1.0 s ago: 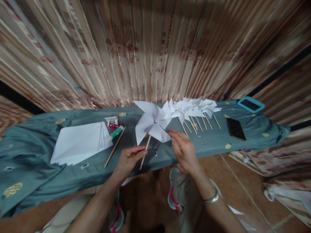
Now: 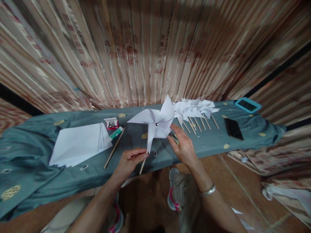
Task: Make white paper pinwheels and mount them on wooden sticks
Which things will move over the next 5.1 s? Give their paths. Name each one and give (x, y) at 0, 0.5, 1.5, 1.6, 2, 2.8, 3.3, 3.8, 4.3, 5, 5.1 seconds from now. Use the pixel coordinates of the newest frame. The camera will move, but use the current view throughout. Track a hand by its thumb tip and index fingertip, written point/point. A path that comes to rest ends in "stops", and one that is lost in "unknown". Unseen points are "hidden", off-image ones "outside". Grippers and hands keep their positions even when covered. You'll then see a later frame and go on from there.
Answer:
white paper pinwheel on a wooden stick: (157, 124) (160, 126) (146, 120) (147, 120) (157, 115) (166, 111) stops
square white paper sheet: (77, 143) (77, 143) (77, 143) (77, 143) (77, 143) (77, 143) (77, 143) (78, 141) (80, 143) (85, 147) (80, 143)
left hand: (150, 155)/(149, 152) (151, 156)/(151, 154) (152, 152)/(151, 150) (153, 151)/(152, 149) (162, 149)/(160, 144) (140, 150)/(140, 144) (92, 144)/(96, 138) (91, 156)/(94, 150) (89, 154)/(94, 151) (74, 152)/(77, 150) (65, 152)/(70, 149)
right hand: (170, 136)/(168, 126) (176, 133)/(175, 129) (152, 150)/(147, 147) (151, 149)/(148, 147) (158, 141)/(156, 141) (174, 122)/(174, 123) (155, 132)/(154, 129) (134, 148)/(132, 146) (133, 146)/(130, 146) stops

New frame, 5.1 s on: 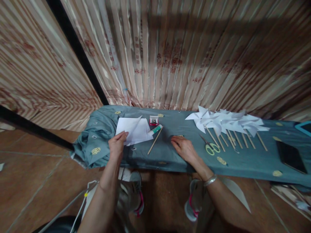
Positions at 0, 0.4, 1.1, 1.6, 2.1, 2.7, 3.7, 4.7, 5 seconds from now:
square white paper sheet: (133, 129) (172, 136) (181, 148) (179, 144) (179, 143) (175, 143) stops
left hand: (127, 132)/(127, 131) (177, 152)/(180, 151) (173, 156)/(178, 153) (175, 153)/(177, 152) (174, 152)/(180, 144) (177, 163)/(178, 150) stops
right hand: (172, 141)/(168, 142) (190, 142)/(194, 126) (194, 159)/(188, 152) (192, 153)/(188, 155) (188, 144)/(185, 139) (186, 142)/(182, 139) (182, 144)/(180, 137) (192, 145)/(191, 143) (191, 146)/(192, 146)

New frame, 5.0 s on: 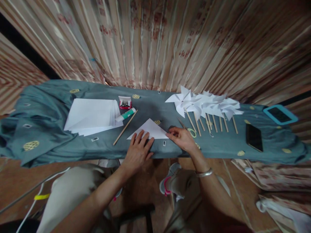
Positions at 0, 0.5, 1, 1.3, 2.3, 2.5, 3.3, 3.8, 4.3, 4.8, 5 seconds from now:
square white paper sheet: (150, 131) (153, 131) (150, 130) (146, 132) (144, 133) stops
left hand: (152, 151)/(153, 139) (153, 153)/(155, 140) (153, 154)/(155, 140) (151, 156)/(153, 144) (133, 159)/(139, 149) (133, 159)/(139, 149) (134, 160)/(139, 149) (134, 160)/(138, 150) (137, 160)/(141, 147) (138, 155)/(140, 142) (138, 154)/(140, 142)
right hand: (167, 133)/(168, 132) (169, 136)/(170, 141) (157, 136)/(162, 125) (153, 140)/(151, 130) (147, 140)/(145, 130) (147, 141)/(146, 131) (145, 141)/(143, 132) (145, 141)/(143, 132) (144, 141)/(143, 132) (147, 136)/(146, 127) (147, 136)/(147, 125)

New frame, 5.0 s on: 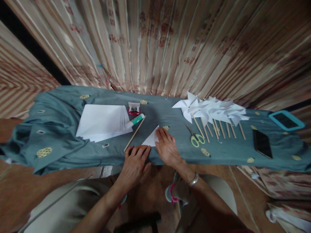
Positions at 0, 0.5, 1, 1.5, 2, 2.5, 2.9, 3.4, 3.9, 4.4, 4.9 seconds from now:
square white paper sheet: (152, 138) (151, 138) (155, 138) (150, 139) (153, 137) (153, 137) (154, 136) (153, 135) (153, 133) (169, 134) (174, 136)
left hand: (148, 160)/(150, 148) (148, 158)/(151, 148) (148, 158)/(152, 148) (146, 160)/(152, 149) (146, 158)/(152, 148) (144, 158)/(151, 147) (143, 156)/(150, 147) (145, 157)/(150, 145) (149, 148)/(143, 130) (158, 135)/(153, 129) (170, 138)/(166, 132)
right hand: (156, 142)/(156, 130) (157, 137)/(157, 127) (161, 143)/(159, 139) (154, 138)/(156, 127) (158, 128)/(158, 121) (158, 139)/(160, 126) (160, 140)/(160, 126) (164, 136)/(161, 126) (161, 135)/(158, 131) (171, 133)/(166, 132) (177, 132)/(180, 128)

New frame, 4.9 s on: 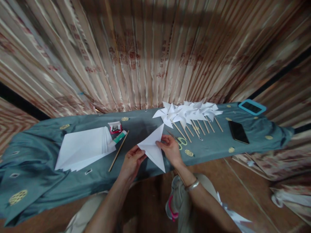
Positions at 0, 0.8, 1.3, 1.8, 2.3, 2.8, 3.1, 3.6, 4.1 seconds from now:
square white paper sheet: (154, 146) (143, 146) (145, 142) (145, 161) (133, 144) (124, 130) (120, 126) (130, 128) (130, 128)
scissors with light green handles: (181, 140) (181, 140) (181, 140) (181, 140) (177, 140) (169, 146) (153, 157) (149, 159) (149, 159)
left hand: (147, 150)/(146, 145) (137, 144)/(134, 145) (129, 147)/(128, 150) (138, 159)/(132, 143) (126, 150)/(124, 141) (127, 144)/(113, 133) (129, 141)/(110, 131) (137, 144)/(120, 131) (138, 146)/(120, 131)
right hand: (156, 142)/(160, 138) (150, 143)/(148, 142) (158, 141)/(157, 141) (157, 147)/(155, 148) (180, 143)/(178, 139) (168, 148)/(169, 143) (152, 160)/(146, 158) (148, 165)/(140, 161) (149, 165)/(140, 163)

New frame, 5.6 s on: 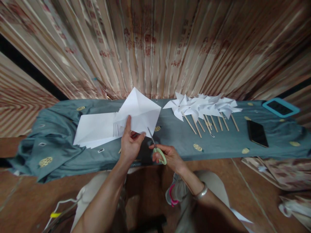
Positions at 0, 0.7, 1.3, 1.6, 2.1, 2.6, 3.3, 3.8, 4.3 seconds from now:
square white paper sheet: (139, 113) (143, 115) (145, 116) (147, 118) (147, 118) (148, 119) (140, 117) (154, 143) (163, 130)
scissors with light green handles: (156, 148) (157, 146) (158, 146) (158, 145) (158, 145) (158, 145) (160, 150) (183, 137) (187, 136)
left hand: (146, 132)/(129, 116) (149, 134)/(132, 118) (151, 137)/(134, 120) (152, 138)/(136, 120) (152, 139)/(137, 121) (152, 140)/(138, 121) (146, 134)/(132, 119) (149, 142)/(145, 134) (141, 134)/(145, 127)
right hand: (152, 155)/(148, 149) (153, 153)/(149, 149) (154, 152)/(150, 148) (154, 152)/(151, 149) (154, 151)/(153, 151) (153, 150)/(153, 151) (158, 155)/(153, 156) (174, 141)/(173, 134) (175, 132)/(177, 131)

